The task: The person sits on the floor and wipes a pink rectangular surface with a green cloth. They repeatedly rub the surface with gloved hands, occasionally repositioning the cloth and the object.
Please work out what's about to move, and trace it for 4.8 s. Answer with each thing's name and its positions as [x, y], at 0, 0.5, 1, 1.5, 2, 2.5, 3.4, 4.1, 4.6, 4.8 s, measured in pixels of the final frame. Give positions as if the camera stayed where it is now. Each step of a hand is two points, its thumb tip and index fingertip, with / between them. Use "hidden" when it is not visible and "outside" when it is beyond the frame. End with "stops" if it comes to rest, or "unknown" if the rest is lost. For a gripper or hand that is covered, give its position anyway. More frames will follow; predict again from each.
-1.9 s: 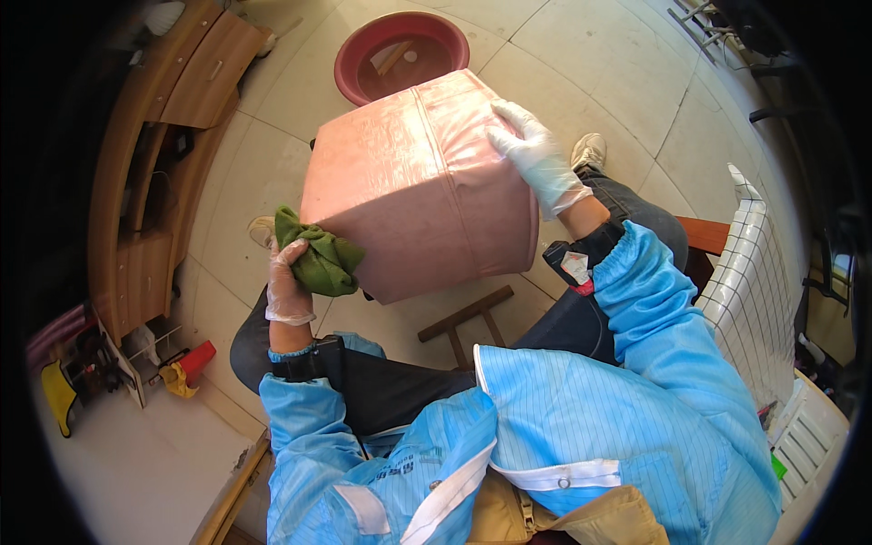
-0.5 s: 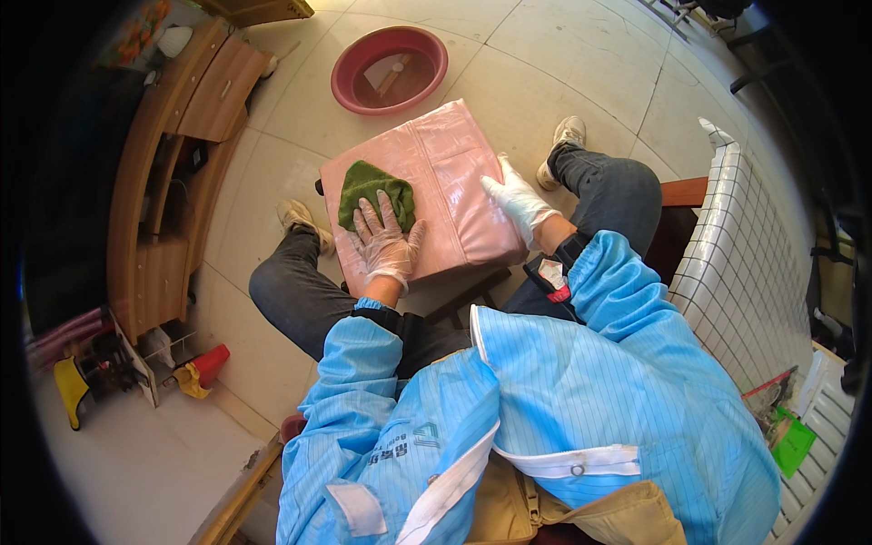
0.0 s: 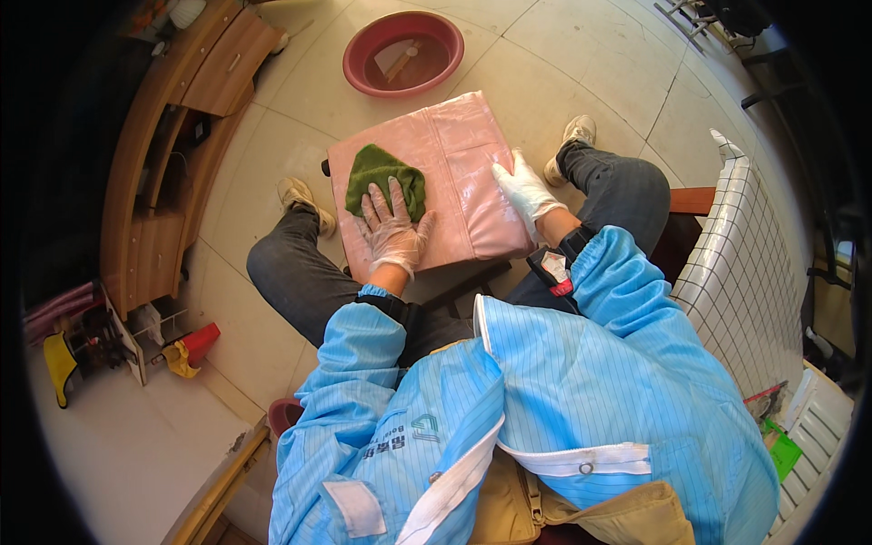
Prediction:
pink leather cube stool: [428, 187] [426, 190] [426, 192] [426, 192] [426, 201] stops
green cloth: [383, 183] [385, 186] [387, 189] [389, 190] [415, 214] [410, 222] [376, 196] [415, 247] [392, 229] [382, 216]
right hand: [492, 167]/[516, 150] [485, 158]/[511, 152] [483, 156]/[512, 154] [484, 155]/[509, 159] [483, 165]/[515, 160] [484, 168]/[515, 165] stops

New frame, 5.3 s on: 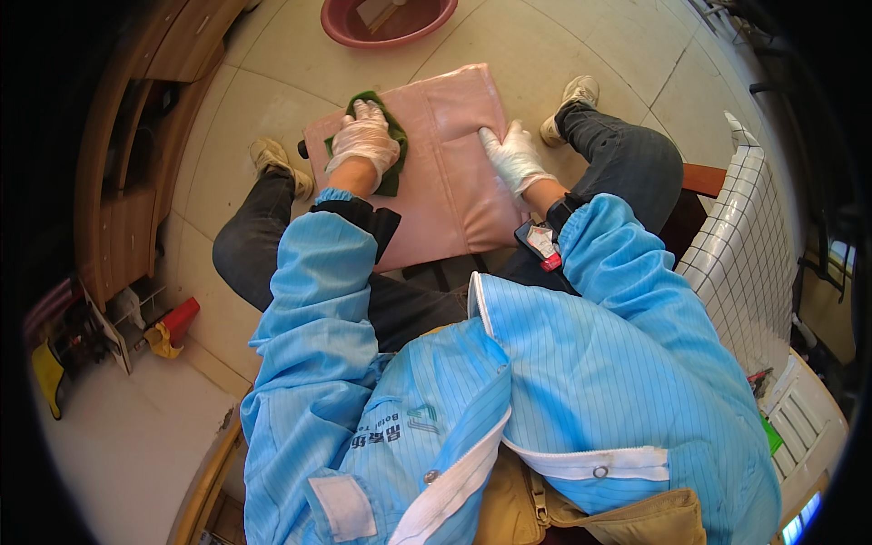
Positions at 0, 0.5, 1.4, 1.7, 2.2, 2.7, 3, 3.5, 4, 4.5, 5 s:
green cloth: [371, 139] [403, 122] [417, 115] [414, 123] [422, 166] [431, 180] [445, 166] [445, 183] [432, 207] [404, 173] [417, 144]
left hand: [381, 144]/[368, 105] [418, 127]/[417, 84] [445, 115]/[436, 78] [433, 125]/[427, 83] [431, 181]/[448, 132] [440, 200]/[466, 152] [458, 186]/[486, 140] [455, 209]/[487, 174] [420, 235]/[453, 204] [414, 193]/[393, 140] [420, 162]/[417, 115]
right hand: [478, 134]/[517, 127] [474, 134]/[516, 126] [469, 132]/[515, 124] [469, 132]/[513, 124] [468, 131]/[510, 124] [481, 107]/[503, 120] [485, 105]/[504, 119] [480, 106]/[505, 116] [481, 104]/[507, 113] [475, 109]/[504, 112] [495, 99]/[506, 115]

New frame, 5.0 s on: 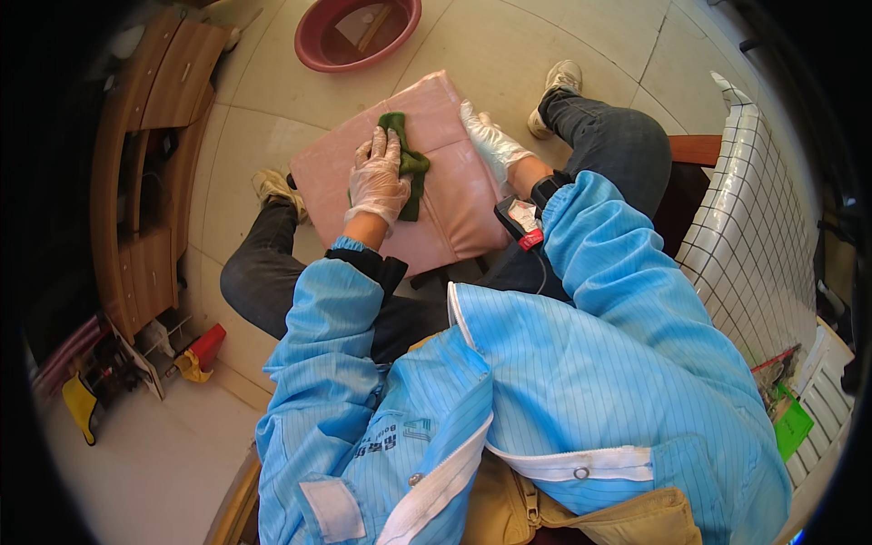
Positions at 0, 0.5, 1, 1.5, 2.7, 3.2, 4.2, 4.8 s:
green cloth: [398, 161] [408, 124] [419, 110] [434, 162] [439, 233] [370, 230] [318, 169] [325, 196]
left hand: [404, 177]/[394, 133] [414, 133]/[411, 88] [428, 131]/[446, 87] [460, 185]/[480, 149] [453, 266]/[475, 255] [370, 246]/[387, 220] [314, 175]/[312, 141] [331, 205]/[314, 173]
right hand: [464, 104]/[485, 118] [463, 106]/[484, 118] [460, 108]/[478, 119] [479, 94]/[452, 133] [440, 120]/[477, 119] [441, 119]/[479, 115] [443, 118]/[478, 117] [442, 118]/[470, 120]

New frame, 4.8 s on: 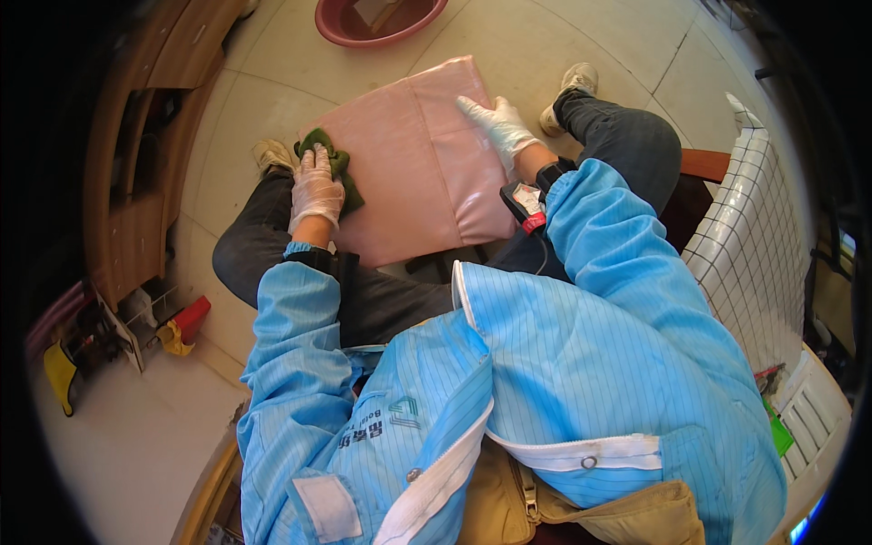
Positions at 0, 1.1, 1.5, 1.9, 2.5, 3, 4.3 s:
green cloth: [327, 169] [354, 227] [399, 227] [425, 213] [408, 160] [363, 123] [389, 242]
left hand: [333, 179]/[318, 145] [356, 231]/[346, 213] [404, 234]/[399, 224] [427, 237]/[423, 201] [418, 188]/[409, 143] [374, 139]/[366, 104] [401, 254]/[384, 246]
right hand: [457, 101]/[484, 107] [458, 100]/[491, 103] [459, 100]/[489, 105] [460, 100]/[490, 105] [461, 101]/[490, 106] [462, 102]/[492, 107] [472, 94]/[505, 105]

